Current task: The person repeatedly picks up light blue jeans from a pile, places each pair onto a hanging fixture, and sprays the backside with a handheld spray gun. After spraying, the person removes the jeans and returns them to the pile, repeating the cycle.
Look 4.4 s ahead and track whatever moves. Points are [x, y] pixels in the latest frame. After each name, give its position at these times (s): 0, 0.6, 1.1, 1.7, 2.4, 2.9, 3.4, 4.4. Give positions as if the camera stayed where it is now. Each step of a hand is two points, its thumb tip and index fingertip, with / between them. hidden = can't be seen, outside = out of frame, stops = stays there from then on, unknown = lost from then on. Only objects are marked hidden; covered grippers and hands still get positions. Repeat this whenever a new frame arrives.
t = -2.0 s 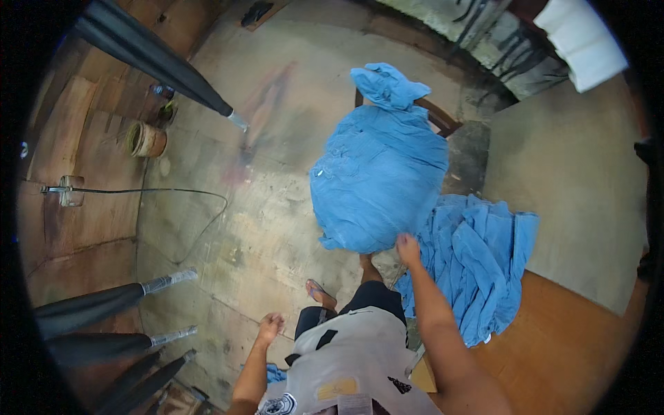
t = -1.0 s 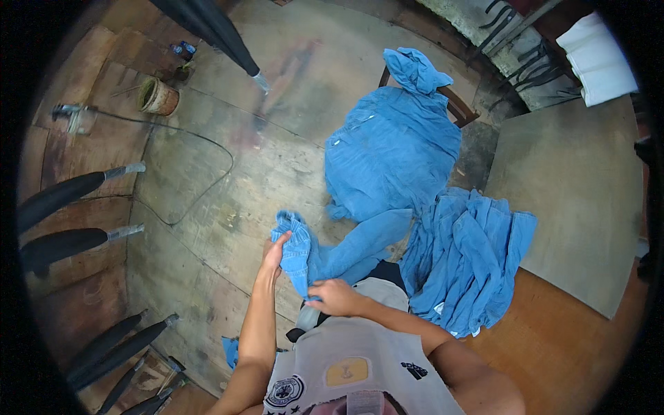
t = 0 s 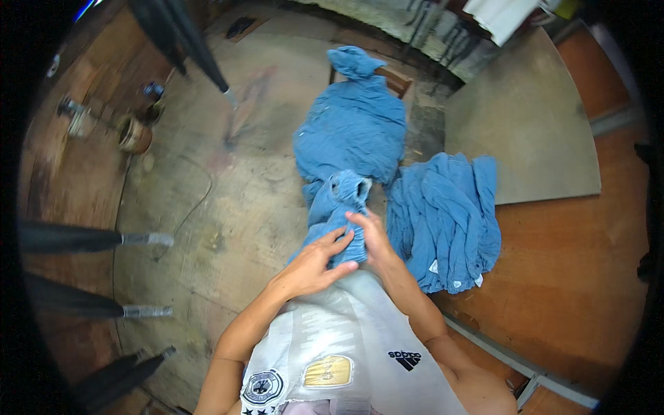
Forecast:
light blue jeans: [336, 216] [502, 198] [478, 202] stops
light blue jeans: hidden [342, 158] [342, 158] [342, 158] [338, 157] [334, 153] [328, 162] [283, 236]
left hand: [351, 261]/[350, 239] [287, 213]/[287, 221] [288, 301]/[291, 305] [310, 276]/[312, 279] [299, 306]/[303, 308] [300, 212]/[303, 212] [312, 281]/[314, 281] [309, 272]/[302, 257]
right hand: [348, 212]/[344, 203] [527, 259]/[519, 255] [405, 209]/[404, 215] [358, 127]/[357, 122] [355, 130]/[355, 128] [360, 140]/[363, 143] [335, 135]/[344, 125] [321, 223]/[324, 202]

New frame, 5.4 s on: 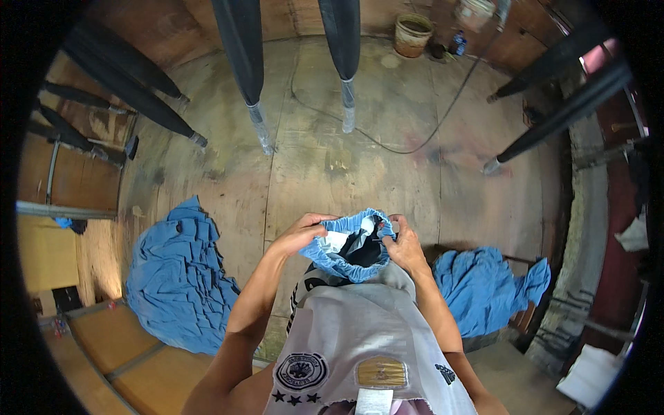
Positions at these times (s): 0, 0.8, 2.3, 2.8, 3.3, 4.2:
light blue jeans: [351, 247] [334, 164] [312, 141] [309, 144] [290, 147] [304, 124]
left hand: [325, 236]/[343, 224] [309, 183]/[307, 180] [316, 115]/[319, 121] [304, 140]/[310, 148] [281, 130]/[287, 137] [307, 106]/[306, 114]
right hand: [389, 236]/[392, 222] [364, 139]/[359, 133] [317, 70]/[322, 77] [322, 106]/[328, 113] [309, 120]/[314, 125] [337, 93]/[338, 93]

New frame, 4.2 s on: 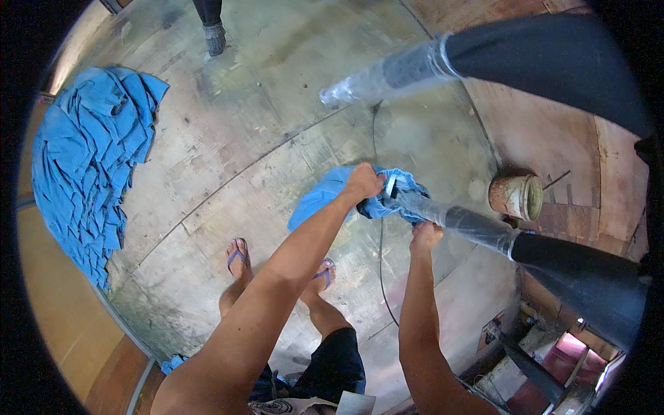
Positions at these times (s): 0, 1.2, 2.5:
light blue jeans: [353, 193] [433, 276] hidden
left hand: [384, 177]/[370, 180] [495, 157]/[476, 163] unknown
right hand: [428, 210]/[428, 212] [482, 289]/[482, 293] unknown

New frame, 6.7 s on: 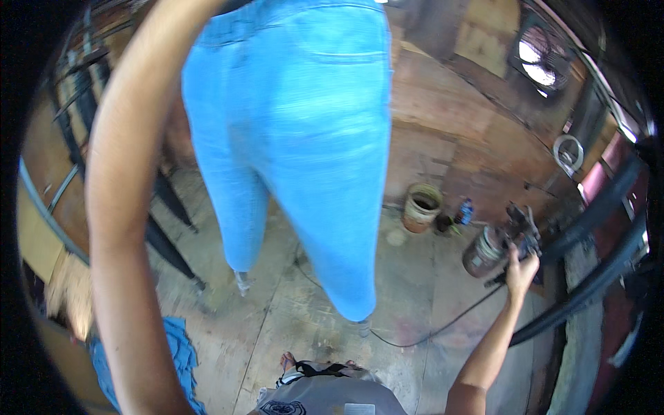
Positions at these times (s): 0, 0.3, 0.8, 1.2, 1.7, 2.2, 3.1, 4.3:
light blue jeans: hidden [287, 130] [297, 140] [298, 138] [285, 135] [295, 145] [294, 140] [288, 160]
spray gun with canister: [501, 245] [494, 245] [518, 283] [400, 348] [418, 266] [398, 301] [333, 308] [305, 359]
black two-legged inflatable form: hidden [285, 113] [297, 123] [301, 121] [289, 118] [299, 128] [295, 127] [293, 143]
right hand: [513, 245]/[519, 240] [520, 234]/[511, 226] [543, 261]/[537, 252] [418, 317]/[412, 326] [427, 293]/[450, 239] [400, 284]/[406, 268] [341, 311]/[356, 276] [294, 332]/[311, 320]

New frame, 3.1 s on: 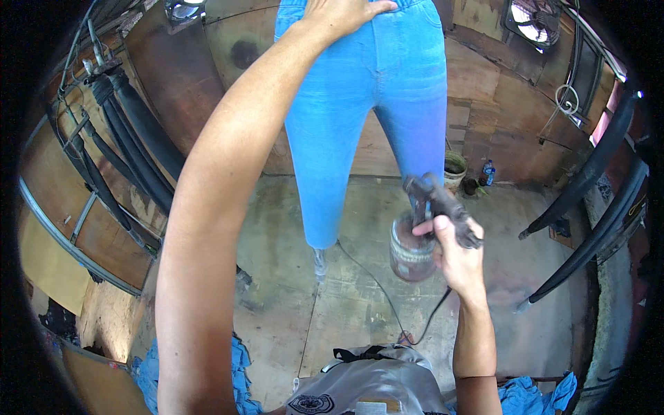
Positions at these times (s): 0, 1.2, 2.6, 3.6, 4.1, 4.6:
light blue jeans: [365, 93] [352, 117] [391, 98] [382, 89] [372, 102] [359, 102]
spray gun with canister: [423, 226] [391, 302] [526, 170] [482, 218] [459, 217] [463, 197]
black two-legged inflatable form: [365, 83] [358, 100] [351, 87] [362, 76] [361, 87] [354, 87]
left hand: [388, 1]/outside outside outside outside outside outside
right hand: [435, 221]/[435, 197] [379, 274]/[389, 263] [543, 164]/[533, 142] [483, 195]/[481, 175] [458, 194]/[460, 171] [487, 193]/[475, 181]

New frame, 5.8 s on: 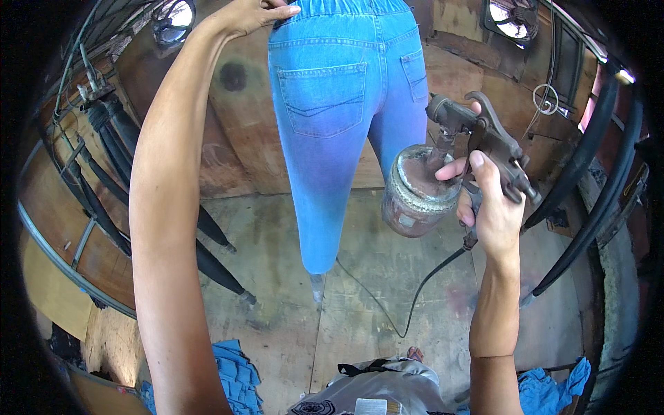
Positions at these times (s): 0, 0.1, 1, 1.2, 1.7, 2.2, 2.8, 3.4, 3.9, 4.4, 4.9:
light blue jeans: [345, 114] [347, 113] [355, 104] [355, 104] [355, 104] [355, 104] [355, 104] [352, 100] [350, 96] [346, 104] [363, 111]
spray gun with canister: [446, 164] [431, 187] [492, 251] [525, 204] [530, 160] [514, 172] [514, 164] stops
black two-legged inflatable form: [345, 99] [347, 97] [359, 71] [347, 78] [347, 78] [347, 78] [347, 78] [347, 75] [344, 71] [342, 81] [359, 90]
left hand: [291, 12]/[282, 14] [287, 13]/[280, 15] outside outside [521, 119]/[517, 134] [448, 214]/[444, 208] [302, 398]/[299, 400] [304, 256]/[310, 259] [311, 250]/[315, 259] [302, 260]/[305, 262] [306, 248]/[308, 249]
right hand: [473, 160]/[456, 155] [451, 170]/[441, 177] [483, 246]/[482, 227] [514, 207]/[514, 184] [517, 160]/[509, 147] [518, 170]/[518, 167] [445, 313]/[447, 305] [430, 205]/[421, 210] [410, 213]/[407, 218] [427, 237]/[428, 241] [435, 263]/[433, 266]

